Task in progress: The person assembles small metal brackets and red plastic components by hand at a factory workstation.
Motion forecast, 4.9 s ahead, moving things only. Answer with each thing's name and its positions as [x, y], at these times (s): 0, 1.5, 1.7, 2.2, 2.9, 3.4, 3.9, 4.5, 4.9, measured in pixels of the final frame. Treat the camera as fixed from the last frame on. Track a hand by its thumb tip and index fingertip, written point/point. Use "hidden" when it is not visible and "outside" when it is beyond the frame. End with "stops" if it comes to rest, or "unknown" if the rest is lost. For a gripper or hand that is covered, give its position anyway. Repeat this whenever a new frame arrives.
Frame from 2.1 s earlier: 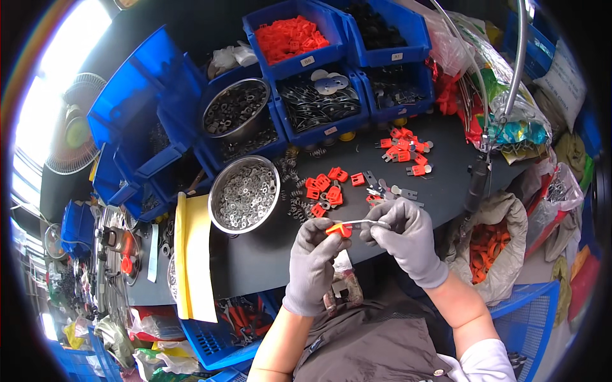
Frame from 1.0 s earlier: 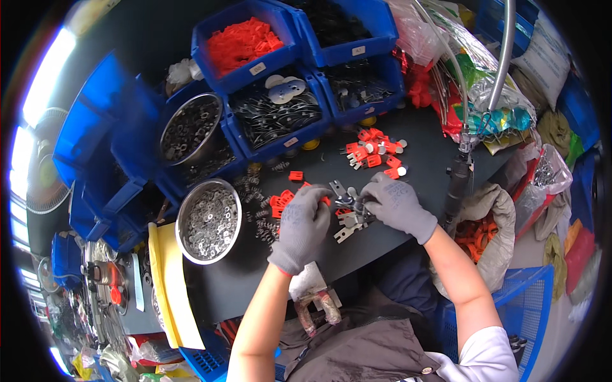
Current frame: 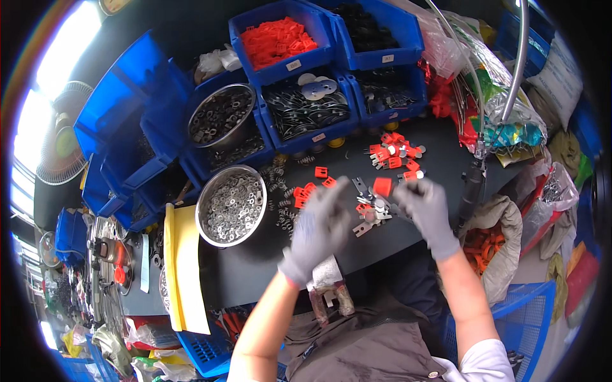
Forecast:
red plastic clip: hidden [325, 259] [323, 264] [346, 274] hidden hidden hidden hidden hidden
forked metal bracket: hidden [364, 245] [350, 263] [367, 271] hidden hidden hidden hidden hidden
red plastic clip: hidden [347, 188] [347, 188] [347, 188] [352, 185] [328, 243] [350, 284] [392, 154] hidden
forked metal bracket: hidden hidden hidden hidden [378, 197] [368, 220] [363, 282] [401, 156] hidden
left hand: [340, 213]/[344, 185] [321, 261]/[321, 244] [322, 268]/[322, 253] [345, 280]/[348, 267] [347, 187]/[352, 177] [326, 244]/[330, 230] [348, 286]/[351, 273] [332, 206]/[321, 201] [332, 215]/[327, 204]
right hand: [397, 193]/[397, 193] [383, 248]/[388, 241] [370, 271]/[376, 270] [386, 276]/[395, 276] [380, 196]/[385, 186] [380, 224]/[380, 221] [373, 284]/[373, 277] [397, 168]/[401, 158] [385, 196]/[384, 191]

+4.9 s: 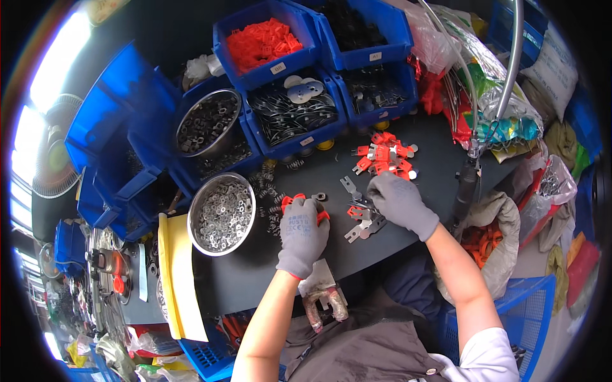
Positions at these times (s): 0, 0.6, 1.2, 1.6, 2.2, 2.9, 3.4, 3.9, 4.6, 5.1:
red plastic clip: [322, 217] [322, 234] [383, 153] hidden hidden hidden hidden hidden hidden hidden
forked metal bracket: [366, 201] [346, 230] [396, 155] hidden hidden hidden hidden hidden hidden hidden
red plastic clip: hidden [331, 218] hidden hidden [317, 257] [358, 224] [386, 187] [386, 187] [386, 187] hidden
forked metal bracket: hidden [349, 187] [349, 187] [348, 185] [337, 252] [362, 224] [374, 205] [384, 189] stops
red plastic clip: hidden hidden hidden hidden hidden hidden [292, 255] [314, 269] [351, 244] hidden
forked metal bracket: hidden hidden hidden hidden hidden hidden [373, 201] [336, 264] [361, 244] hidden
left hand: [322, 219]/[316, 209] [326, 235]/[322, 229] [345, 227]/[336, 204] [333, 217]/[326, 206] [317, 261]/[315, 247] [332, 268]/[321, 241] [297, 257]/[291, 239] [314, 273]/[311, 259] [340, 256]/[331, 233] [299, 231]/[297, 223]
right hand: [375, 197]/[374, 192] [364, 234]/[366, 229] [392, 160]/[392, 163] [354, 197]/[361, 186] [351, 257]/[352, 250] [376, 221]/[378, 226] [381, 205]/[383, 197] [346, 267]/[348, 261] [370, 240]/[372, 239] [368, 217]/[369, 207]

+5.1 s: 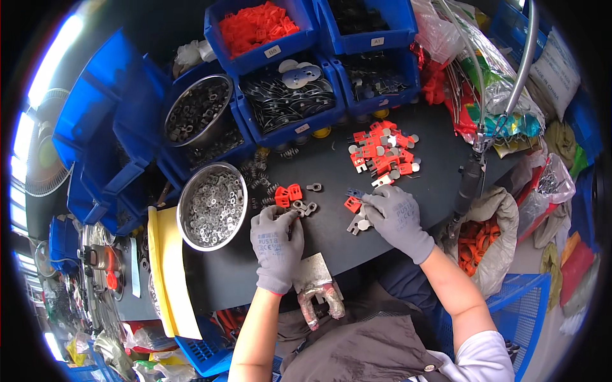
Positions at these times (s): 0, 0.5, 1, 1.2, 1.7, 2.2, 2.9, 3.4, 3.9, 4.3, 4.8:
red plastic clip: [286, 217] [281, 213] [299, 241] [322, 263] [380, 172] [373, 174] stops
forked metal bracket: hidden [329, 232] [320, 237] [337, 262] [388, 175] hidden hidden hidden hidden hidden hidden
red plastic clip: [352, 203] [352, 203] [352, 203] [352, 203] [352, 203] [342, 201] [328, 247] [357, 231] hidden hidden hidden
forked metal bracket: hidden hidden hidden hidden hidden [369, 195] [348, 247] [368, 233] hidden hidden hidden
red plastic clip: hidden hidden hidden hidden hidden hidden hidden hidden [293, 187] [298, 233] [333, 265]
forked metal bracket: hidden hidden hidden hidden hidden hidden hidden hidden [366, 214] [361, 227] [356, 259]
left hand: [295, 224]/[292, 215] [285, 221]/[279, 209] [292, 239]/[294, 225] [317, 263]/[319, 250] [351, 209]/[339, 196] [344, 207]/[337, 196] [327, 251]/[327, 238] [350, 234]/[344, 212] [294, 194]/[290, 185] [295, 234]/[294, 216] [330, 273]/[328, 259]
right hand: [367, 210]/[367, 199] [338, 236]/[336, 228] [327, 246]/[327, 238] [348, 267]/[346, 261] [385, 183]/[389, 186] [377, 197]/[378, 187] [361, 251]/[360, 247] [380, 227]/[381, 232] [370, 229]/[365, 220] [370, 230]/[374, 224] [368, 266]/[369, 261]

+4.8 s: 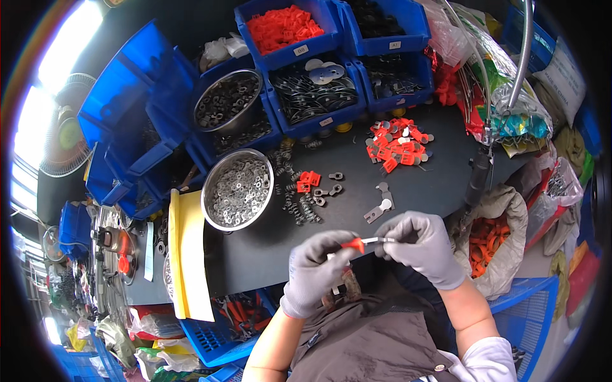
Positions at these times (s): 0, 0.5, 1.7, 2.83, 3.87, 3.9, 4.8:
red plastic clip: [354, 245] [411, 142] hidden hidden hidden hidden hidden
forked metal bracket: [377, 240] [420, 140] hidden hidden hidden hidden hidden
red plastic clip: [314, 179] [319, 178] [341, 247] hidden hidden hidden hidden
forked metal bracket: [377, 212] [377, 212] [362, 246] hidden hidden hidden hidden
red plastic clip: hidden hidden [301, 189] [309, 172] [355, 235] [359, 229] [412, 174]
forked metal bracket: [385, 192] [385, 192] [385, 192] [389, 185] [369, 238] [373, 229] hidden
left hand: [351, 252]/[349, 239] [320, 180]/[310, 169] [335, 248]/[330, 233] [310, 181]/[305, 169] [353, 242]/[350, 225] [355, 242]/[347, 218] [316, 220]/[300, 193]
right hand: [388, 246]/[388, 242] [419, 145]/[419, 143] [374, 253]/[377, 249] [390, 193]/[395, 187] [380, 237]/[374, 234] [382, 224]/[378, 224] [377, 90]/[385, 65]

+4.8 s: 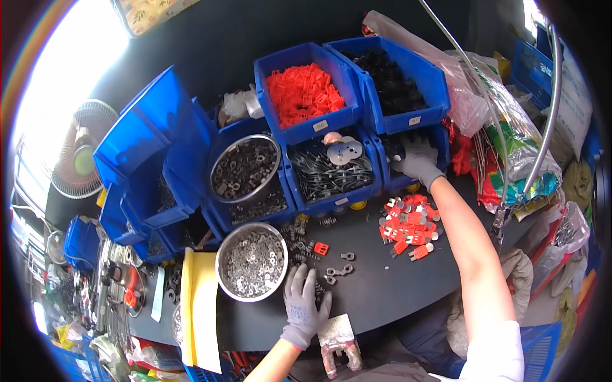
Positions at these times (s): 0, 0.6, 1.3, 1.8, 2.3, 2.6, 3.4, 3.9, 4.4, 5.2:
handful of red plastic clips: hidden hidden [301, 104] [305, 105] [290, 72] [305, 87] [324, 264] [321, 274] stops
handful of forked metal brackets: hidden hidden hidden hidden hidden [397, 148] [402, 152] [399, 146] [398, 147] [379, 276]
left hand: [326, 294]/[313, 270] [320, 106]/[299, 85] [316, 108]/[300, 95] [318, 112]/[309, 93] [311, 85]/[298, 63] [319, 102]/[307, 75] [337, 289]/[335, 264] [364, 336]/[366, 311] [367, 333]/[369, 316] [335, 308]/[335, 299]
right hand: [394, 162]/[403, 134] [386, 149]/[394, 127] [383, 143]/[388, 134] [389, 140]/[390, 134] [391, 148]/[388, 138] [394, 152]/[392, 145] [406, 163]/[398, 133] [398, 150]/[399, 130] [404, 151]/[398, 136] [379, 281]/[377, 263]

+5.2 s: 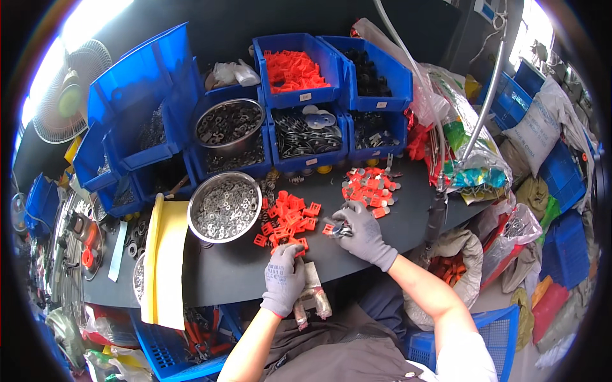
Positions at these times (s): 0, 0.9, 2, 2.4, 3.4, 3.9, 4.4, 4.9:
red plastic clip: [300, 248] [299, 270] [376, 212] stops
forked metal bracket: hidden [349, 241] [378, 212] stops
red plastic clip: hidden hidden hidden [313, 250] [336, 265] hidden hidden hidden
forked metal bracket: hidden hidden hidden [359, 236] [346, 265] hidden hidden hidden
red plastic clip: hidden hidden hidden hidden hidden hidden [299, 265] [306, 277]
forked metal bracket: hidden hidden hidden hidden [354, 241] [350, 244] [359, 252] [355, 265]
left hand: [298, 258]/[299, 249] [302, 273]/[299, 261] [299, 258]/[300, 249] [312, 258]/[310, 250] [331, 275]/[327, 260] [286, 252]/[287, 242] [294, 264]/[296, 254] [307, 278]/[306, 266]
right hand: [339, 235]/[337, 218] [356, 243]/[361, 240] [377, 202]/[380, 197] [364, 243]/[366, 237] [353, 260]/[358, 264] [358, 245]/[358, 235] [376, 254]/[371, 248] [364, 271]/[364, 257]

